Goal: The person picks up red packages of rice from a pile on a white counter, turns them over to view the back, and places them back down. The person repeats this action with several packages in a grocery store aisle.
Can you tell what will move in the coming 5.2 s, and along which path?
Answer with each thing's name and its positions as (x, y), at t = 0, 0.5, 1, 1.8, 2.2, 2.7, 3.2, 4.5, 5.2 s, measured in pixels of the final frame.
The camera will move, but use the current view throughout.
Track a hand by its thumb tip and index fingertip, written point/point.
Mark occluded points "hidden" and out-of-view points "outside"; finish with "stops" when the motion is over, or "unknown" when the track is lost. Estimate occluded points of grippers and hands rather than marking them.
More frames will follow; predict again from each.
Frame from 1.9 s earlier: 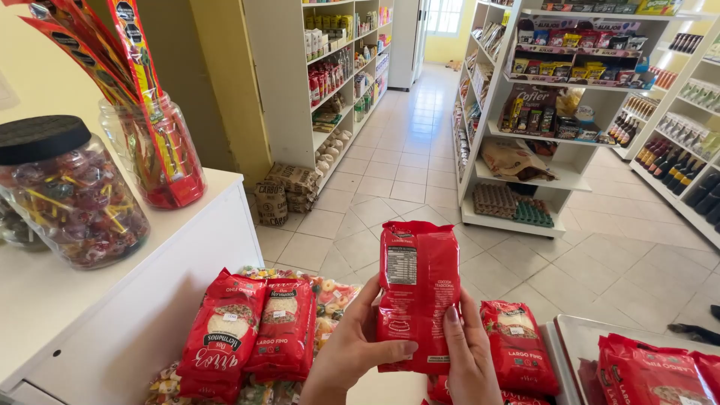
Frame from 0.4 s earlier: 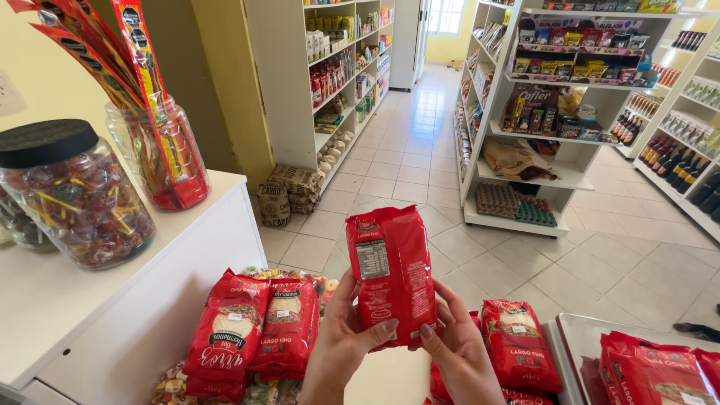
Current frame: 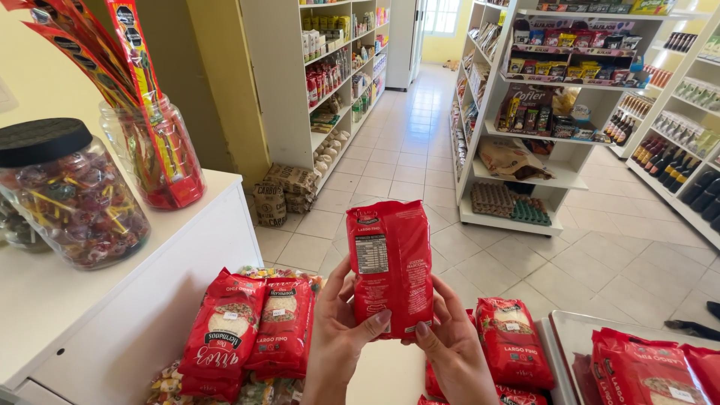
red rice package: (390, 270) (400, 271) (399, 272) (400, 274) (402, 273) (376, 285) (394, 322) (364, 305) (364, 305)
red rice package: (443, 360) (443, 360) (443, 360) (443, 360) (443, 360) (443, 360) (443, 360) (437, 335) (307, 278)
left hand: (389, 310)/(359, 251) (388, 307)/(363, 252) (385, 309)/(364, 254) (389, 308)/(367, 254) (394, 305)/(372, 253) (379, 289)/(390, 269) (359, 295)/(355, 281) (348, 339)/(350, 310) (343, 301)/(349, 272)
right hand: (419, 321)/(425, 274) (424, 327)/(432, 278) (420, 329)/(430, 280) (422, 329)/(431, 280) (425, 325)/(433, 279) (377, 362)/(380, 330) (402, 307)/(406, 305) (446, 295)/(442, 301) (423, 331)/(417, 332)

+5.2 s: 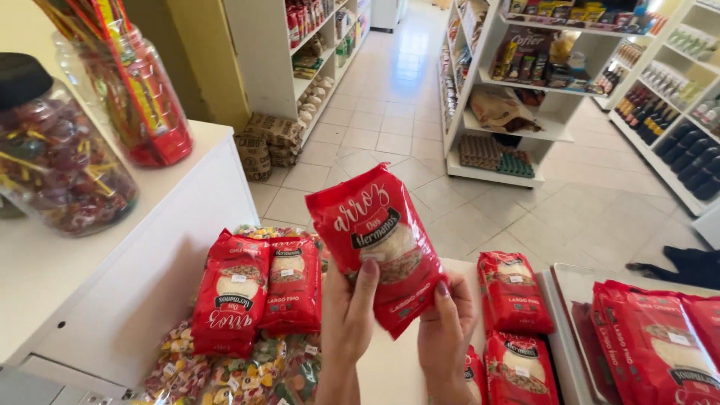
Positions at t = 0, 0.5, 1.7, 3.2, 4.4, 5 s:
red rice package: (379, 247) (456, 228) (416, 247) (474, 241) (472, 221) (469, 223)
left hand: (371, 260)/(369, 230) (436, 285)/(406, 217) (425, 290)/(409, 230) (426, 290)/(397, 218) (431, 281)/(403, 223) (425, 283)/(397, 224)
right hand: (442, 286)/(437, 287) (451, 280)/(451, 255) (454, 291)/(473, 240) (431, 293)/(448, 243) (448, 285)/(468, 236) (448, 285)/(465, 237)

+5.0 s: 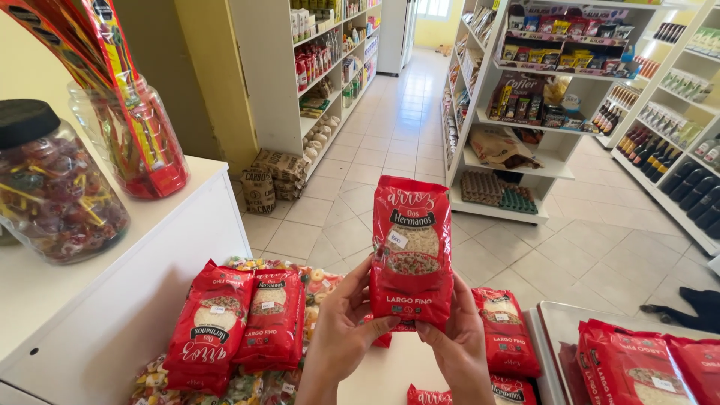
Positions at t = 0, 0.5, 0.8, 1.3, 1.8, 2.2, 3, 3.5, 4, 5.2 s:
red rice package: (412, 252) (412, 253) (412, 253) (412, 254) (413, 253) (425, 257) (376, 277) (390, 273) (402, 267) (404, 263)
left hand: (398, 316)/(375, 256) (399, 315)/(377, 256) (399, 315)/(376, 255) (400, 316)/(375, 257) (402, 317)/(378, 257) (419, 320)/(391, 257) (389, 294)/(380, 277) (394, 296)/(368, 252) (416, 315)/(389, 262) (402, 318)/(383, 257)
right hand: (424, 319)/(444, 271) (422, 320)/(446, 271) (422, 319)/(444, 271) (421, 320)/(443, 273) (425, 320)/(447, 272) (427, 321)/(452, 269) (423, 357)/(416, 310) (401, 335)/(405, 290) (424, 321)/(419, 285) (429, 314)/(422, 279)

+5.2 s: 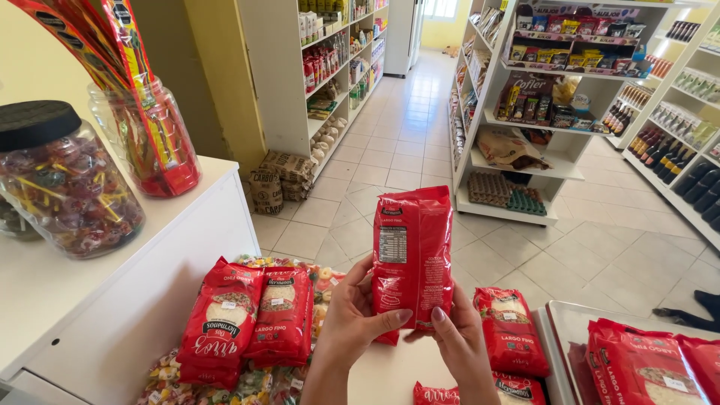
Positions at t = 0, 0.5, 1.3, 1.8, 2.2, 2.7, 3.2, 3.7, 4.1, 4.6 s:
left hand: (411, 311)/(391, 252) (411, 311)/(392, 253) (411, 310)/(391, 251) (411, 311)/(393, 251) (411, 311)/(392, 251) (411, 311)/(391, 252) (410, 311)/(391, 251) (411, 310)/(391, 251) (411, 310)/(391, 251) (389, 293)/(373, 247)
right hand: (436, 309)/(430, 275) (436, 308)/(426, 275) (434, 307)/(426, 272) (434, 308)/(427, 273) (434, 308)/(427, 273) (433, 309)/(426, 274) (433, 308)/(427, 274) (434, 308)/(427, 275) (434, 308)/(426, 275) (407, 321)/(432, 270)

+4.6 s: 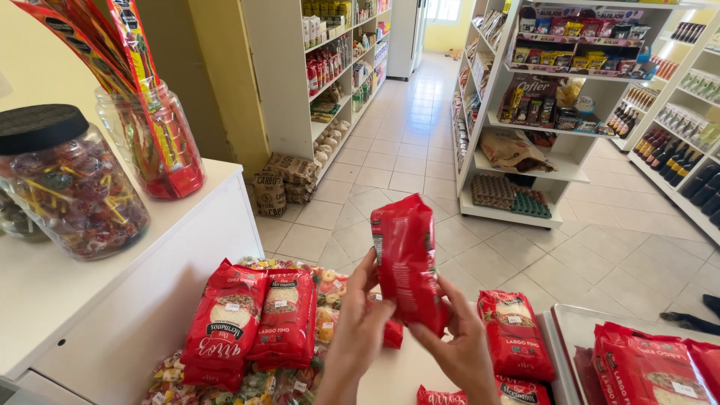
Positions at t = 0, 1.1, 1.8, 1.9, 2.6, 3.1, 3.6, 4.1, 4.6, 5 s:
red rice package: (407, 266) (378, 274) stops
red rice package: (515, 334) (515, 334) (506, 337) (502, 323) (426, 281) (429, 277) (431, 272) stops
left hand: (391, 297)/(375, 251) (371, 288)/(366, 261) (388, 344)/(380, 296) (410, 326)/(403, 289) (427, 309)/(415, 269) (425, 313)/(401, 250) (429, 316)/(410, 259) (431, 317)/(420, 269) stops
right hand: (409, 325)/(435, 274) (383, 323)/(412, 307) (494, 330)/(538, 326) (499, 313)/(528, 309) (434, 304)/(455, 269) (453, 297)/(449, 277) (457, 297)/(444, 280) stops

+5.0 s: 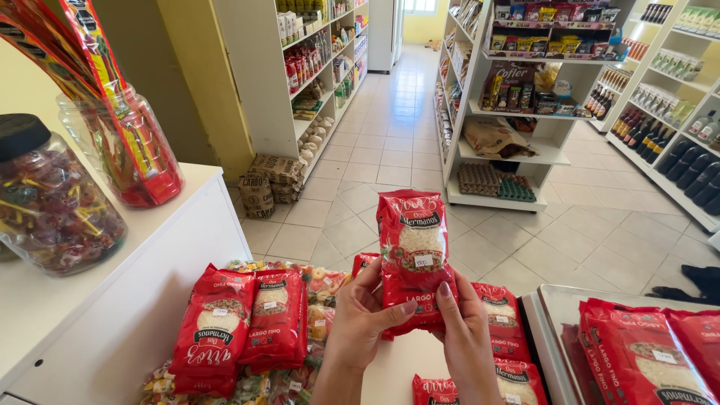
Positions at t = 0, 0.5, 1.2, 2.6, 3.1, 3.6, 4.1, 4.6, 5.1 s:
red rice package: (414, 261) (409, 263) (408, 265) (408, 265) (408, 265) (409, 265) (409, 265) (410, 266) (453, 260)
right hand: (444, 284)/(430, 267) (442, 284)/(431, 267) (442, 284)/(429, 267) (441, 284)/(428, 267) (441, 285)/(429, 266) (441, 284)/(429, 267) (441, 283)/(428, 266) (439, 284)/(428, 267) (447, 292)/(486, 275)

